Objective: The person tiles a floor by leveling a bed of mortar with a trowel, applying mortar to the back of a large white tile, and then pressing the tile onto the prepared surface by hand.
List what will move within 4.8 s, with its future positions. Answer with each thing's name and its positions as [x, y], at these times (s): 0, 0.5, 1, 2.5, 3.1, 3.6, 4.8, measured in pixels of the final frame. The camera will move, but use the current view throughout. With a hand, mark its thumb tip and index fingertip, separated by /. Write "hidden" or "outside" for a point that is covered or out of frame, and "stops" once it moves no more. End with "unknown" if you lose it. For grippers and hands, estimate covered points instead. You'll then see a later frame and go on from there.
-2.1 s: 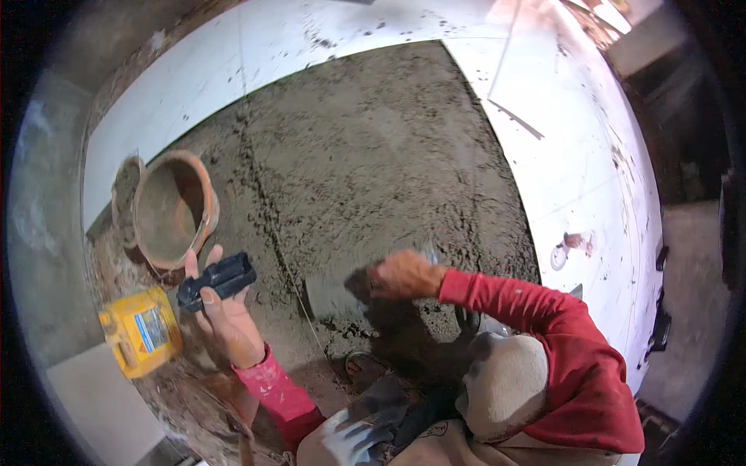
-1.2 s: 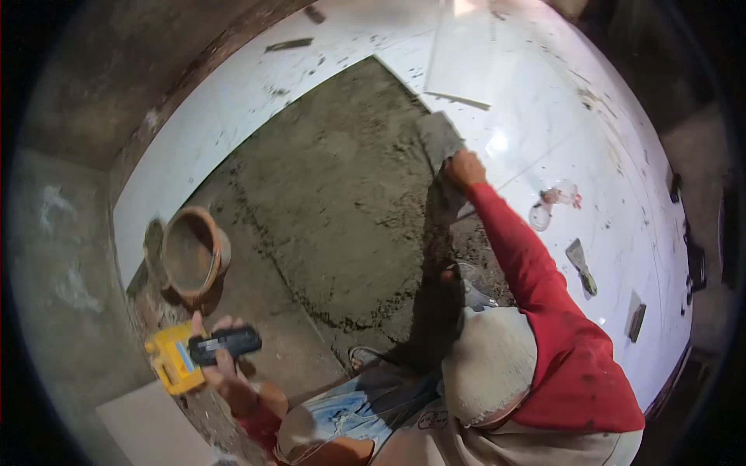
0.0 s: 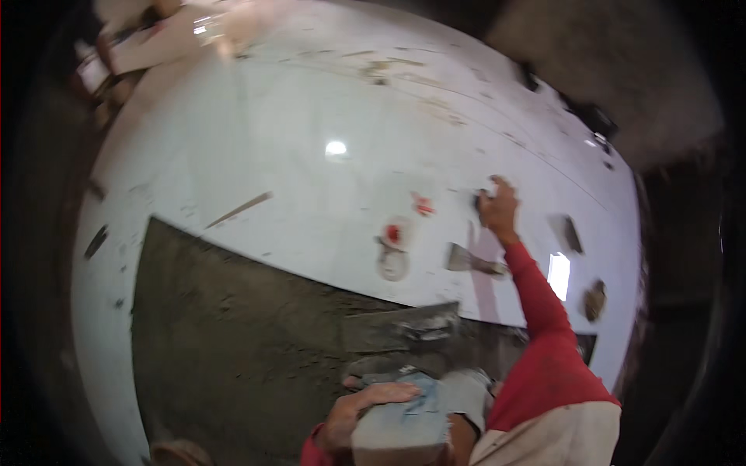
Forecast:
black handheld device: [483, 207] [502, 209] stops
long white tile strip: [233, 134] [226, 130] [245, 113] [134, 230] [133, 245] [137, 234] [173, 250]
left hand: [388, 423]/[409, 397] [335, 363]/[326, 350] [186, 337]/[158, 319] [105, 270]/[99, 267] [109, 318]/[100, 313] [115, 291]/[102, 297] [152, 326]/[143, 321]
right hand: [483, 188]/[495, 180] [250, 163]/[286, 145] [314, 119]/[317, 115] [172, 129]/[163, 117] [173, 119]/[161, 108] [168, 129]/[160, 115] [220, 158]/[214, 153]

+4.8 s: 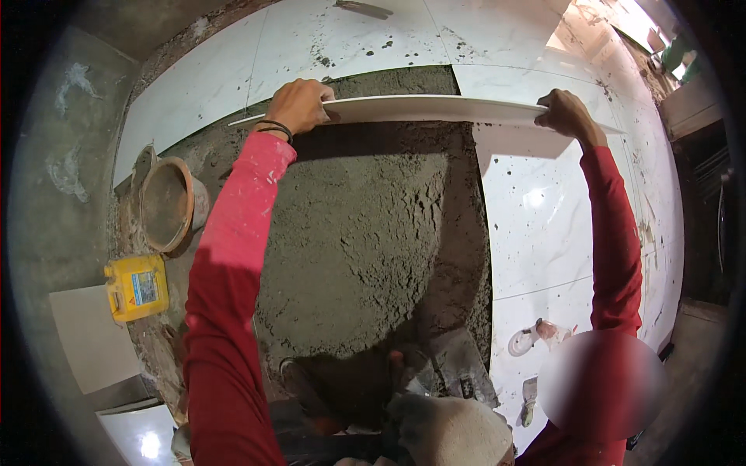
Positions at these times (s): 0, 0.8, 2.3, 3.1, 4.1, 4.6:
long white tile strip: [434, 110] [411, 290] [381, 63] [403, 52] [368, 60] [388, 81]
left hand: [328, 118]/[325, 104] [332, 293]/[341, 282] [292, 79]/[288, 69] [317, 69]/[316, 57] [309, 69]/[285, 61] [307, 101]/[301, 89]
right hand: [543, 122]/[540, 110] [568, 287]/[562, 277] [482, 59]/[494, 49] [505, 46]/[510, 35] [454, 44]/[482, 34] [469, 77]/[485, 66]

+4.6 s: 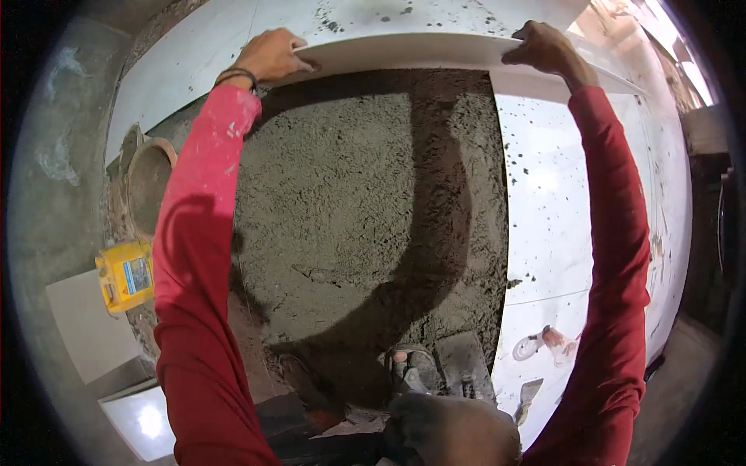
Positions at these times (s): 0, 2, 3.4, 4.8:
long white tile strip: [414, 51] [407, 320] [381, 250] [380, 42]
left hand: [315, 69]/[308, 55] [311, 328]/[321, 315] [283, 256]/[291, 248] [246, 54]/[231, 43]
right hand: [508, 59]/[525, 49] [543, 308]/[539, 296] [536, 234]/[529, 224] [523, 25]/[544, 18]

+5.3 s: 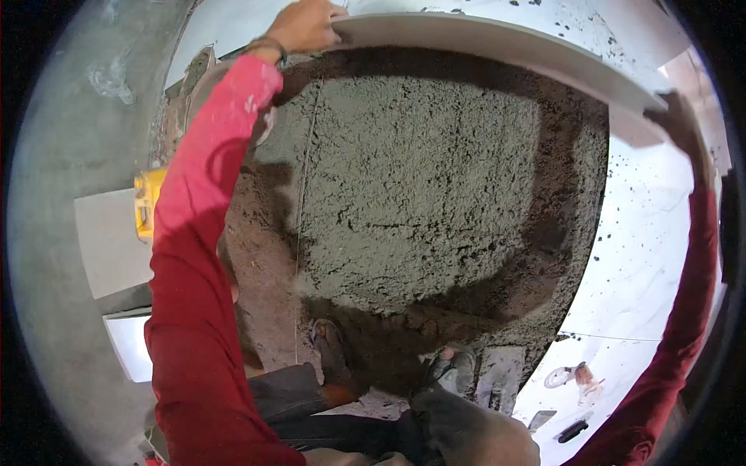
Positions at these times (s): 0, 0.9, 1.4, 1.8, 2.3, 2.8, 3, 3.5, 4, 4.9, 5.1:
metal finishing trowel: [499, 379] [499, 379] [499, 379] [499, 379] [499, 379] [499, 379] [499, 379] [499, 379] [499, 379] [500, 381] [466, 427]
long white tile strip: [490, 40] [522, 17] [505, 71] [473, 252] [489, 36] [472, 197] [451, 293] [501, 105] [453, 200] [492, 304] [473, 306]
left hand: [340, 33]/[347, 18] outside [338, 63]/[347, 49] [317, 234]/[336, 222] [330, 35]/[347, 23] [311, 185]/[328, 173] [304, 274]/[318, 264] [339, 99]/[354, 88] [321, 196]/[334, 181] [311, 278]/[315, 264] [301, 285]/[308, 274]
right hand: [656, 112]/[660, 98] [650, 71]/[656, 59] [659, 143]/[664, 130] [642, 300]/[639, 281] [646, 117]/[650, 103] [646, 258]/[643, 241] [628, 322]/[622, 307] [654, 163]/[654, 149] [610, 254]/[612, 235] [488, 401]/[505, 397] [462, 439]/[478, 433]

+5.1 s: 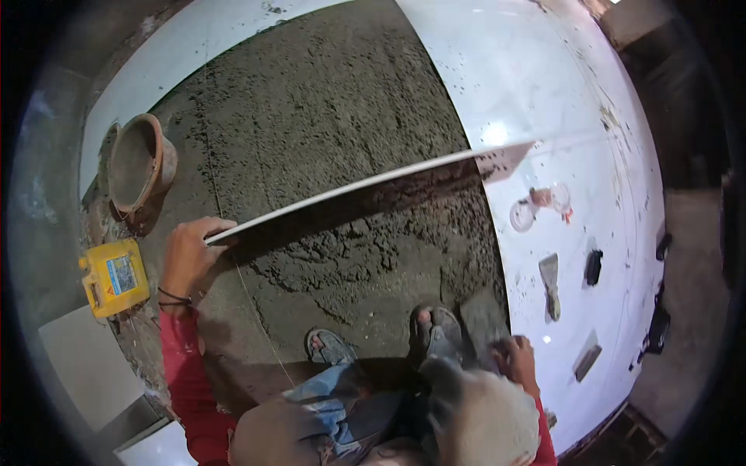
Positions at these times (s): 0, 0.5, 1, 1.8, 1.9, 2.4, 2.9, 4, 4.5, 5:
long white tile strip: [379, 181] [344, 155] [329, 134] [328, 131] [328, 137] [359, 166] [365, 88] [263, 84] [254, 89] [337, 57]
left hand: [230, 241]/[232, 226] [208, 224]/[221, 200] [224, 195]/[230, 178] [211, 201]/[220, 178] [211, 201]/[221, 178] [222, 226]/[231, 204] [221, 125]/[216, 108] [218, 86]/[203, 72] [222, 79]/[209, 67] [232, 108]/[215, 100]
right hand: [498, 348]/[507, 331] [495, 113]/[485, 104] [483, 102]/[474, 94] [488, 108]/[474, 96] [479, 103]/[466, 96] [507, 130]/[506, 117] [490, 56]/[504, 46] [462, 17]/[474, 0] unknown

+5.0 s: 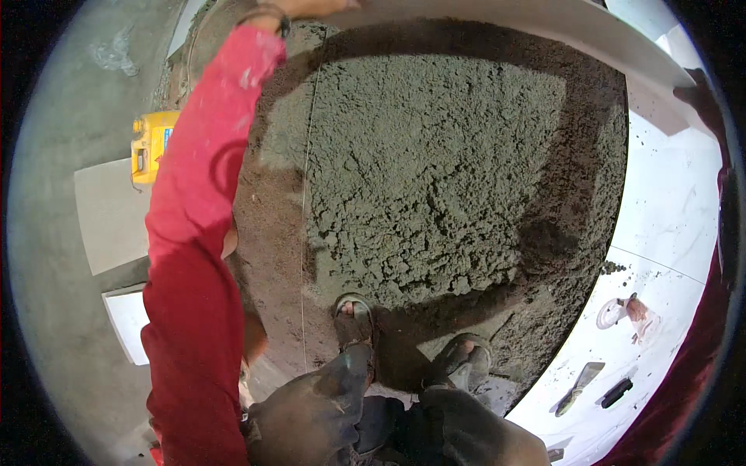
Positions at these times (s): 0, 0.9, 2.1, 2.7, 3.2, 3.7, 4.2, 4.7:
long white tile strip: [519, 14] outside [445, 40] [453, 99] [489, 3] [454, 213] [503, 100] [490, 252]
left hand: [354, 11]/outside outside [287, 85]/[278, 73] [269, 114]/[276, 98] [312, 9]/[317, 4] [278, 201]/[294, 184] [315, 98]/[329, 87] [293, 220]/[304, 202]

